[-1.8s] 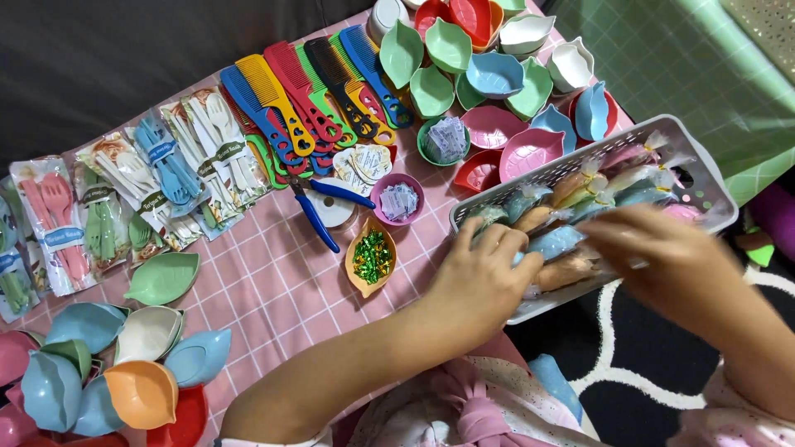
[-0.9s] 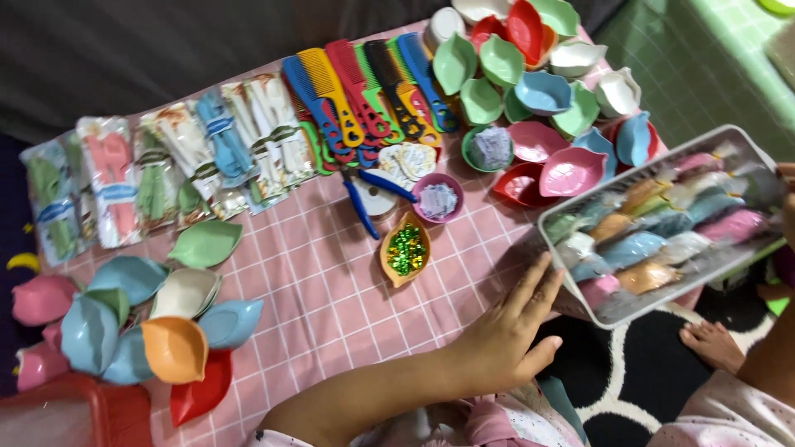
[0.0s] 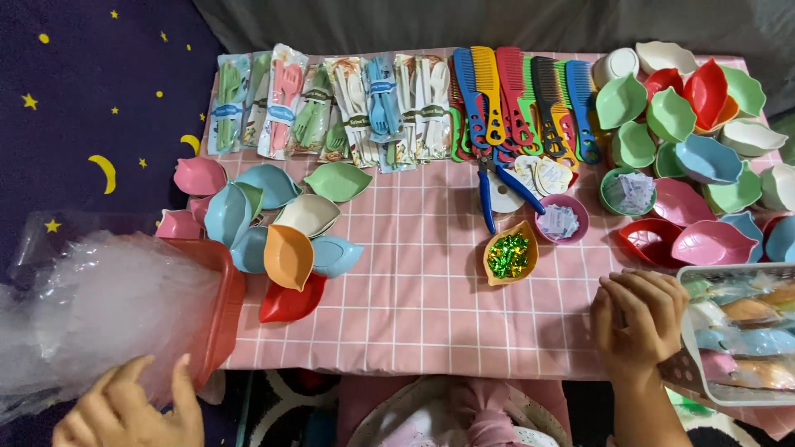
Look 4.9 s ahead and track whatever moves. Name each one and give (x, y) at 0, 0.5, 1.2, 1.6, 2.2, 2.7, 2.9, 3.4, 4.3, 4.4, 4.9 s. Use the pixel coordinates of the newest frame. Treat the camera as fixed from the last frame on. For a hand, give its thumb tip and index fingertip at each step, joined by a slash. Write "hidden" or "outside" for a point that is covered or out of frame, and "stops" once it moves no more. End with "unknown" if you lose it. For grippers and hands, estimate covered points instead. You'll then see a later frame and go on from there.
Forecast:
pink leaf-shaped dish: (714, 245) (714, 245) (714, 245) (714, 245) (714, 245) (714, 245) (714, 245) (703, 206) (473, 279) (464, 285) (435, 283)
clear plastic bag: hidden hidden (101, 325) (154, 377) (438, 287) (449, 291) (456, 289) (467, 292) (458, 311) (453, 314) (432, 298)
left hand: (183, 357)/(143, 368) (149, 347)/(152, 363) (48, 348)/(42, 368) outside (429, 246)/(432, 247) (436, 263)/(448, 257) (444, 264)/(455, 257) (452, 266)/(463, 267) (460, 257)/(469, 252) (455, 254)/(447, 220) (405, 236)/(433, 242)
right hand: (609, 285)/(606, 285) (585, 270)/(584, 270) (577, 266)/(576, 266) (571, 267)/(569, 268) (587, 397)/(584, 367) (737, 205)/(741, 220) (745, 225)/(736, 222) (738, 191)/(730, 192) (490, 239)/(479, 235) (481, 244)/(466, 241) (441, 236)/(429, 239)

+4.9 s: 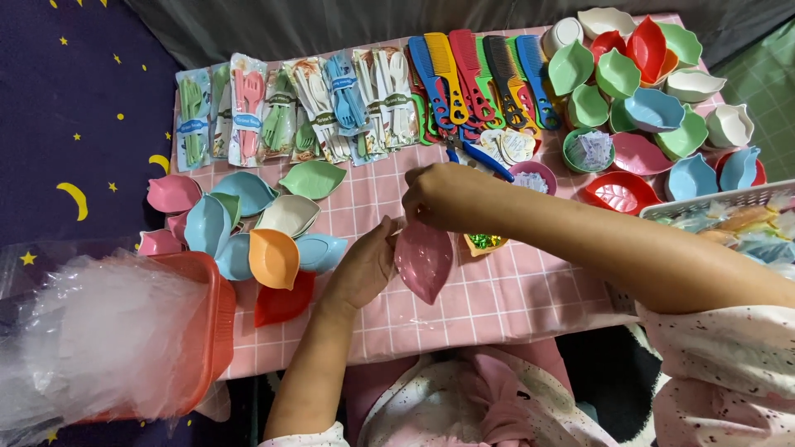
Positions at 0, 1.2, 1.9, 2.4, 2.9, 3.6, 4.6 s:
pink leaf-shaped dish: (424, 258) (428, 201) (422, 205) (422, 210) (425, 212) (444, 230) (445, 229)
clear plastic bag: (422, 273) (429, 216) (424, 219) (424, 223) (426, 223) (440, 232) (441, 227)
small white paper label: hidden hidden hidden hidden (536, 176) (501, 153) (455, 193)
left hand: (388, 218)/(416, 221) (399, 173)/(433, 173) (396, 175)/(431, 177) (393, 182)/(425, 183) (395, 183)/(427, 184) (427, 198)/(452, 190) (431, 197)/(448, 184)
right hand: (422, 212)/(411, 217) (504, 79)/(506, 74) (530, 178)/(537, 180) (532, 172)/(538, 171) (535, 176)/(535, 179) (517, 159)/(518, 138) (468, 183)/(458, 181)

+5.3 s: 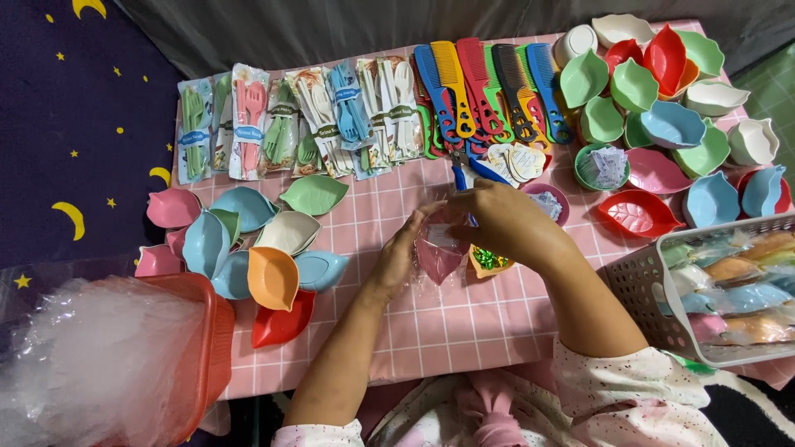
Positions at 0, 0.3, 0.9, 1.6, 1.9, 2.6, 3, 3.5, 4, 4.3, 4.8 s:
pink leaf-shaped dish: (441, 252) (438, 239) (439, 238) (428, 250) (433, 265) (440, 274) (444, 273) (439, 271) (437, 297) (446, 276) (447, 262)
clear plastic bag: (439, 248) (438, 239) (437, 233) (430, 241) (433, 255) (440, 267) (440, 267) (438, 263) (439, 283) (445, 267) (447, 254)
small white paper label: (441, 235) (438, 235) (437, 235) (429, 251) (429, 265) (434, 272) (437, 271) (433, 267) (430, 295) (439, 272) (442, 262)
left hand: (420, 216)/(445, 201) (407, 208)/(435, 191) (426, 219)/(443, 199) (414, 208)/(431, 202) (431, 225)/(442, 221) (451, 243)/(459, 230) (449, 239)/(452, 229) (441, 232)/(447, 229) (446, 242)/(451, 241) (453, 238)/(461, 234) (438, 228)/(443, 219)
right hand: (454, 226)/(452, 222) (449, 204)/(443, 199) (446, 212)/(447, 205) (453, 200)/(454, 201) (458, 215)/(452, 206) (462, 224)/(451, 227) (459, 224)/(450, 235) (458, 234)/(455, 232) (457, 236)/(451, 228) (458, 229)/(461, 230) (458, 232)/(459, 228)

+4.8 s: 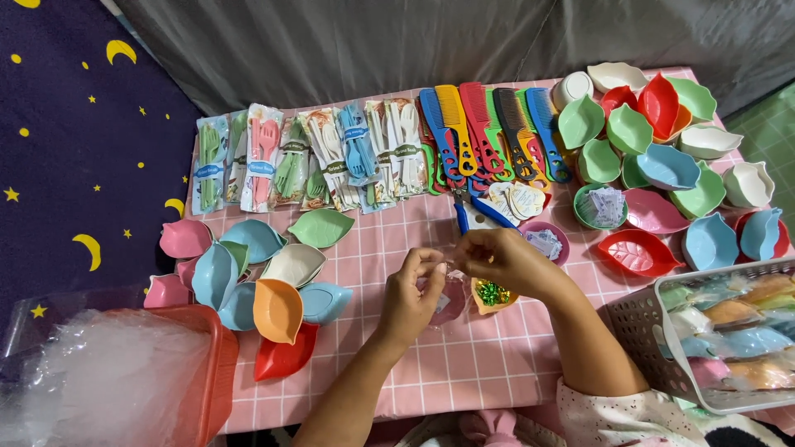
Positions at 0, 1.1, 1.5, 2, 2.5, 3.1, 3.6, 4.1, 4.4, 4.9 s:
pink leaf-shaped dish: (446, 302) (449, 303) (446, 297) (451, 297) (449, 295) (442, 310) (426, 289) (430, 295) (438, 299) (439, 300)
clear plastic bag: (446, 293) (449, 296) (445, 288) (449, 289) (448, 290) (442, 302) (429, 281) (430, 285) (438, 293) (439, 293)
left hand: (438, 268)/(442, 259) (436, 268)/(435, 262) (446, 271)/(441, 253) (447, 273)/(440, 256) (428, 262)/(427, 263) (424, 251)/(425, 267) (429, 268)/(430, 252) (439, 269)/(432, 254) (443, 269)/(436, 255) (434, 267)/(432, 269)
right hand: (457, 272)/(458, 268) (447, 269)/(446, 248) (452, 263)/(444, 246) (456, 264)/(446, 232) (438, 272)/(439, 266) (439, 269)/(431, 270) (443, 263)/(438, 263) (443, 259)/(433, 252) (443, 262)/(439, 248) (441, 260)/(443, 252)

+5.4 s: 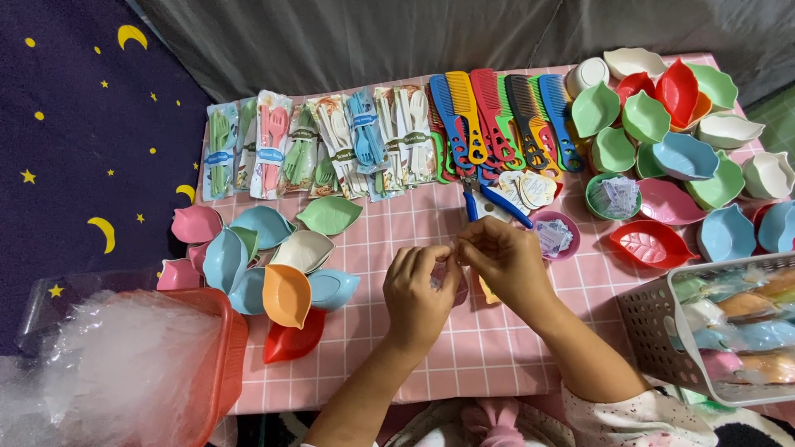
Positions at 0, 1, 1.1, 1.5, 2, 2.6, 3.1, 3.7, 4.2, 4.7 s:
pink leaf-shaped dish: (452, 286) (433, 304) (434, 300) (426, 284) (435, 281) (431, 279) (435, 282) (445, 288) (446, 284) (451, 283)
clear plastic bag: (451, 281) (433, 300) (434, 296) (425, 279) (433, 276) (430, 277) (434, 280) (444, 286) (445, 280) (450, 280)
small white paper label: hidden (425, 311) (426, 306) (425, 296) (442, 297) (432, 288) (436, 292) (444, 297) (446, 293) (453, 291)
green metallic twist tie: hidden hidden hidden hidden hidden hidden (515, 256) (483, 252) (440, 247) (435, 242)
left hand: (450, 256)/(449, 254) (439, 260)/(459, 251) (442, 259)/(462, 257) (407, 236)/(423, 247) (414, 243)/(423, 246) (411, 237)/(422, 245) (418, 238)/(427, 245) (432, 245)/(440, 255) (430, 241)/(440, 242) (431, 240)/(440, 239)
right hand: (458, 244)/(457, 237) (437, 253)/(434, 247) (441, 251)/(438, 245) (420, 295)/(450, 241) (431, 308)/(442, 262) (519, 260)/(519, 257) (519, 264)/(521, 261) (493, 255)/(486, 248) (448, 258)/(447, 253) (441, 254)/(442, 249)

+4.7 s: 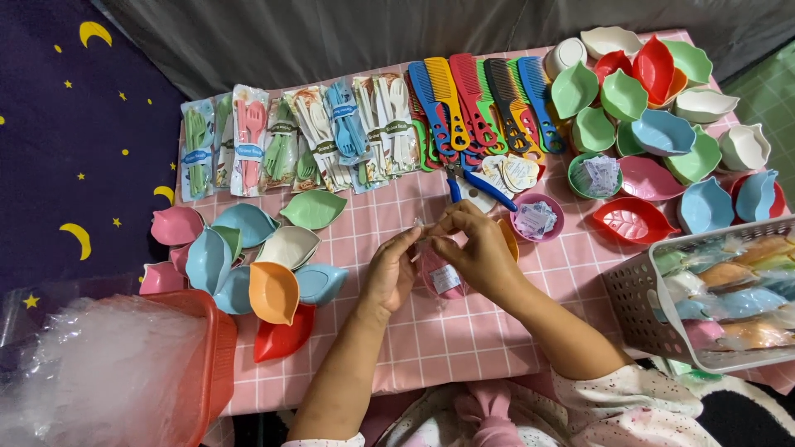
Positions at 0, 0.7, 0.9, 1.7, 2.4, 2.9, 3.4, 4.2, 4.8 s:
pink leaf-shaped dish: (442, 271) (438, 269) (433, 269) (439, 272) (428, 278) (432, 277) (424, 270) (434, 256) (431, 258)
clear plastic bag: (441, 267) (436, 265) (433, 265) (438, 270) (428, 277) (431, 275) (424, 267) (433, 252) (430, 254)
small white paper label: (445, 278) (436, 275) (434, 275) (437, 281) (424, 288) (429, 287) (422, 277) hidden hidden
left hand: (420, 229)/(428, 226) (424, 234)/(435, 222) (421, 233)/(420, 220) (423, 235)/(426, 225) (420, 235)/(417, 219) (421, 236)/(417, 225) (419, 234)/(413, 228) (432, 239)/(432, 228) (436, 243)/(432, 233)

